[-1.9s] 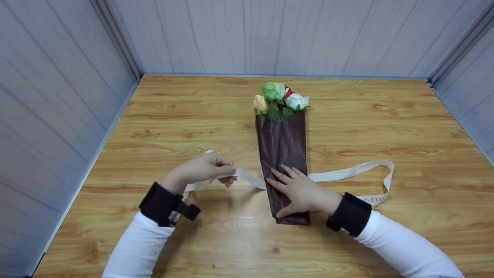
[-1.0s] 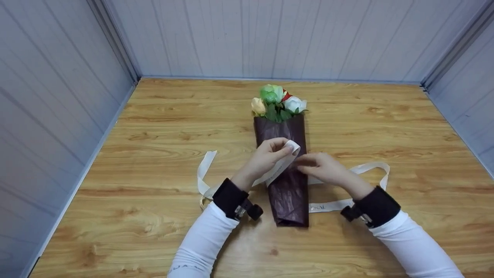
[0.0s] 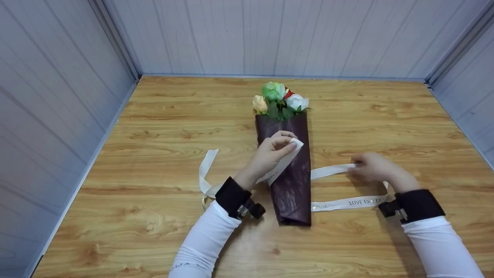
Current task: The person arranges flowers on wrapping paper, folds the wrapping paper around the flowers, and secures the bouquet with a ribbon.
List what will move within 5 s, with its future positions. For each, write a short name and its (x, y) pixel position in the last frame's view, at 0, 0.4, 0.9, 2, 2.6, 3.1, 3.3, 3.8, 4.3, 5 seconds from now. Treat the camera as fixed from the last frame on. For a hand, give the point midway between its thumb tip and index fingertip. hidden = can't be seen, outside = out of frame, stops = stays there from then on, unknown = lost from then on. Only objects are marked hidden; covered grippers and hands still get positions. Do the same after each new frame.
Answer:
white printed ribbon: (276, 174) (278, 172) (292, 172) (302, 160) (307, 158) (304, 158) (304, 158) (301, 160) (303, 162) (298, 158)
left hand: (296, 144) (301, 144) (306, 159) (304, 150) (304, 155) (300, 151) (299, 151) (292, 154) (297, 171) (289, 158)
right hand: (348, 171) (340, 171) (299, 150) (306, 148) (293, 149) (290, 151) (291, 151) (296, 154) (298, 154) (304, 143)

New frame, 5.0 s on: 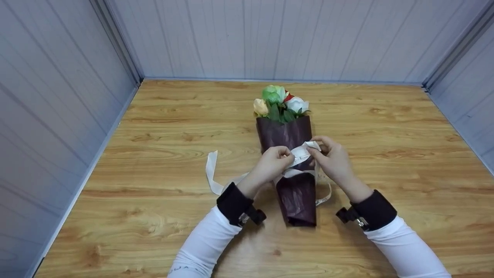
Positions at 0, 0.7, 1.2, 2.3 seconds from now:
left hand: (291, 159) (288, 153) (279, 150) (267, 146)
right hand: (305, 144) (309, 151) (317, 144) (313, 154)

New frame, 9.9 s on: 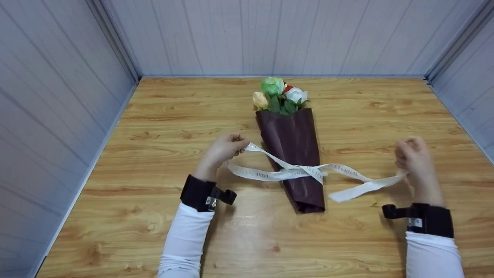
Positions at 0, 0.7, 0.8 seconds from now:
left hand: (246, 143) (223, 156) unknown
right hand: (380, 143) (345, 169) unknown

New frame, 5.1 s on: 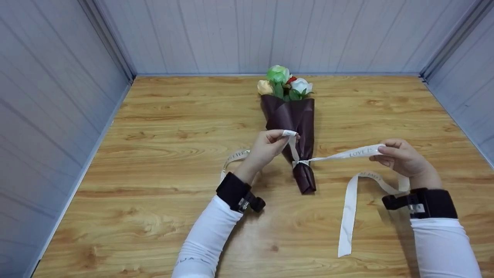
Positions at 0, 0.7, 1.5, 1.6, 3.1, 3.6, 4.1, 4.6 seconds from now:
left hand: (290, 135) (292, 137) (292, 137) (292, 137) (293, 137) (292, 135) (290, 147) (282, 148)

